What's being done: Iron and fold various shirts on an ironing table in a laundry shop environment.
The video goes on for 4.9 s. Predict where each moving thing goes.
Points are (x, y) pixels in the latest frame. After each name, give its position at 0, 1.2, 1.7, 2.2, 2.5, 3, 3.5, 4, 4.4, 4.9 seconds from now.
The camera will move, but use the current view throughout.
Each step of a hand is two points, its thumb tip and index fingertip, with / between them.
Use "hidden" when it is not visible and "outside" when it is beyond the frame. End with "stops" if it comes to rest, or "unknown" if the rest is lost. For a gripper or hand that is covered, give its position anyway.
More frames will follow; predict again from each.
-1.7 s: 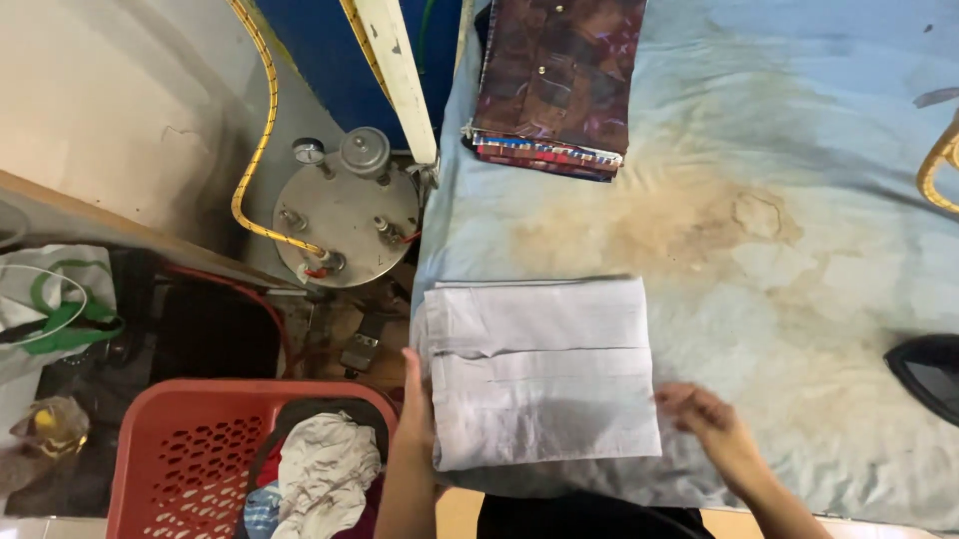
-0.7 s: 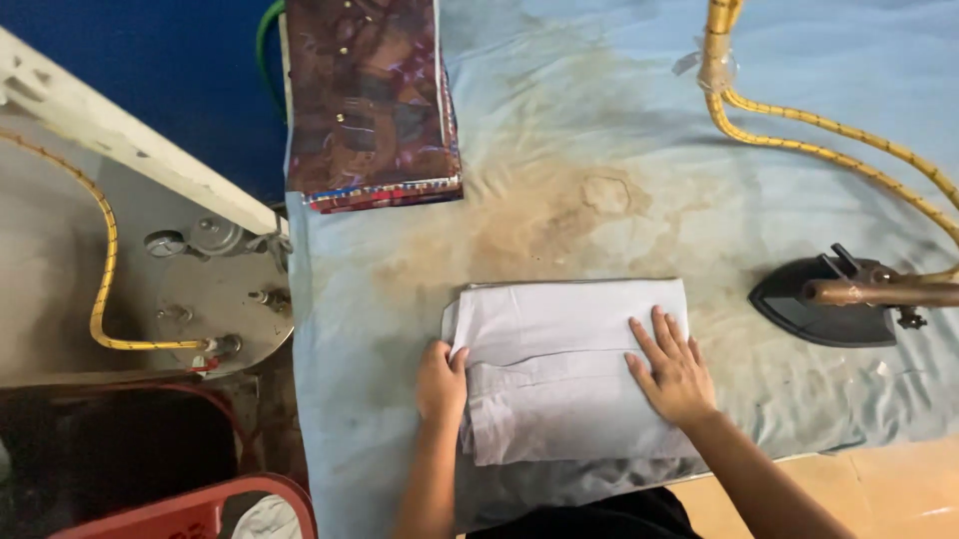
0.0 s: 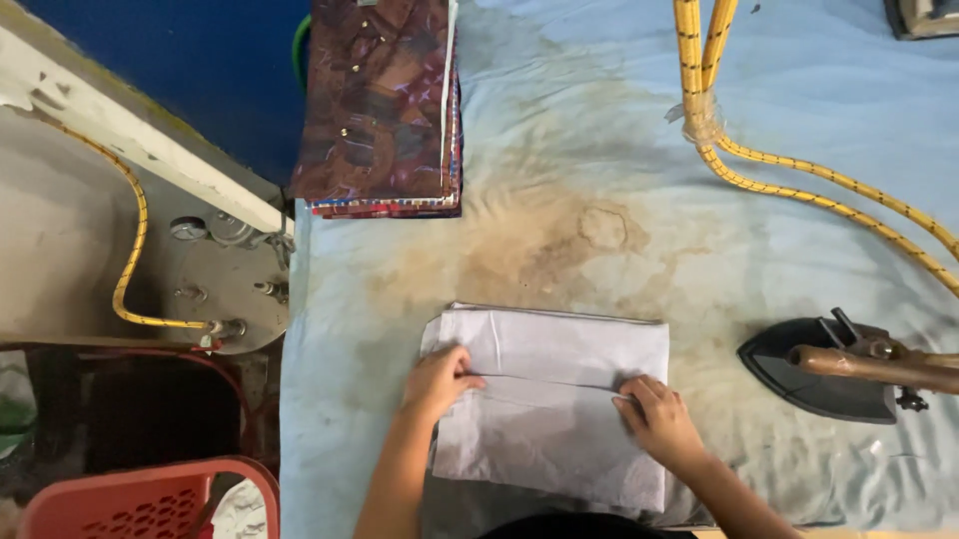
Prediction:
light grey folded shirt: (548, 401) (517, 397) (517, 397) (517, 397) (517, 397) (517, 397) (517, 397) (517, 397) (517, 397) (540, 383)
black steam iron with wooden handle: (829, 368) (476, 334) (504, 318) (570, 426) (474, 399) (508, 412) (587, 450) (488, 446) (699, 396) (725, 377)
left hand: (483, 385)/(461, 370) (409, 460)/(409, 462) (440, 460)/(426, 455) (424, 449)/(425, 453) (423, 458)/(415, 453) (383, 457)/(377, 452) (417, 456)/(412, 446) (342, 445)/(339, 432) (459, 385)/(457, 368) (509, 410)/(515, 401)
right hand: (622, 402)/(628, 392) (454, 316)/(450, 303) (501, 314)/(492, 278) (572, 462)/(558, 421) (459, 424)/(445, 400) (500, 435)/(481, 400) (593, 487)/(574, 444) (483, 473)/(466, 446) (703, 391)/(741, 339) (622, 374)/(637, 365)

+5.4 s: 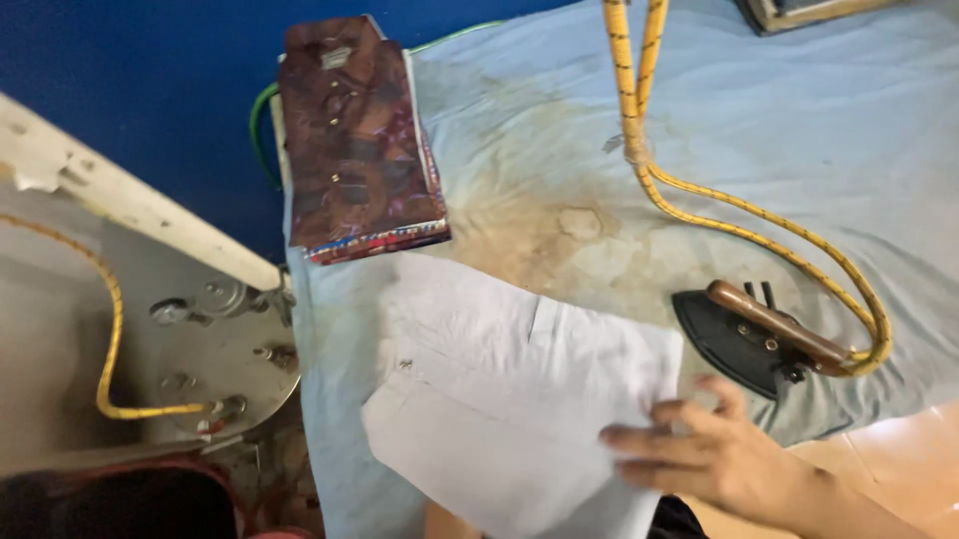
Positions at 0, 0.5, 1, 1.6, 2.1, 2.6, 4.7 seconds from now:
light grey folded shirt: (517, 401) (510, 423) (505, 417) (505, 417) (505, 417) (505, 417) (459, 426)
black steam iron with wooden handle: (743, 338) (739, 340) (690, 346) (439, 332) (646, 345) (477, 411) (718, 333)
left hand: (441, 475)/(491, 460) (376, 519)/(411, 491) (403, 473)/(393, 474) (394, 472)/(392, 474) (414, 487)/(403, 483) (404, 482)/(402, 480) (366, 448)/(367, 408)
right hand: (661, 482)/(633, 470) (728, 370)/(735, 348) (691, 336)/(681, 302) (441, 314)/(429, 291) (660, 346)/(656, 303) (493, 405)/(473, 374) (541, 362)/(520, 338)

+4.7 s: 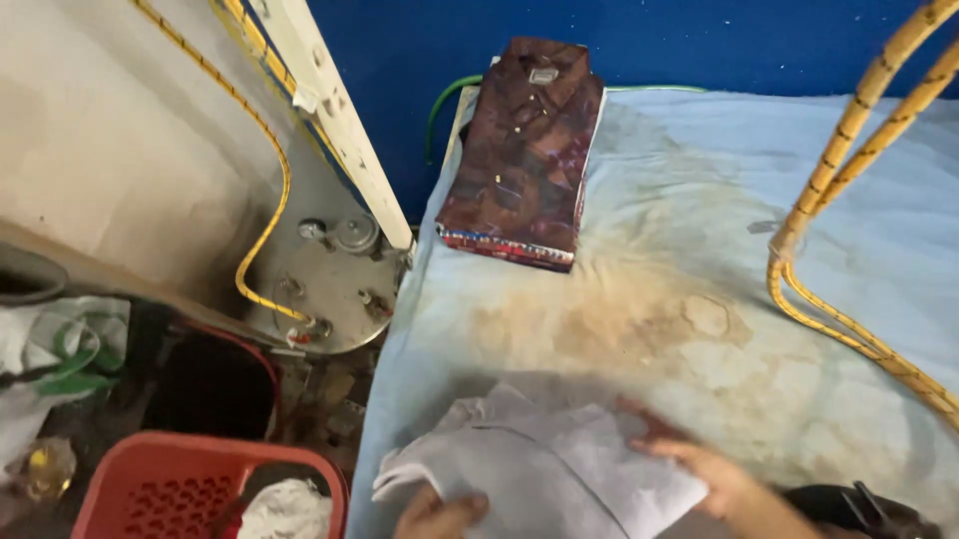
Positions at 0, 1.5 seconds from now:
light grey folded shirt: (542, 464) (522, 157)
left hand: (468, 446)/(474, 406) (448, 219)/(451, 220)
right hand: (637, 441)/(616, 404) (595, 229)/(592, 219)

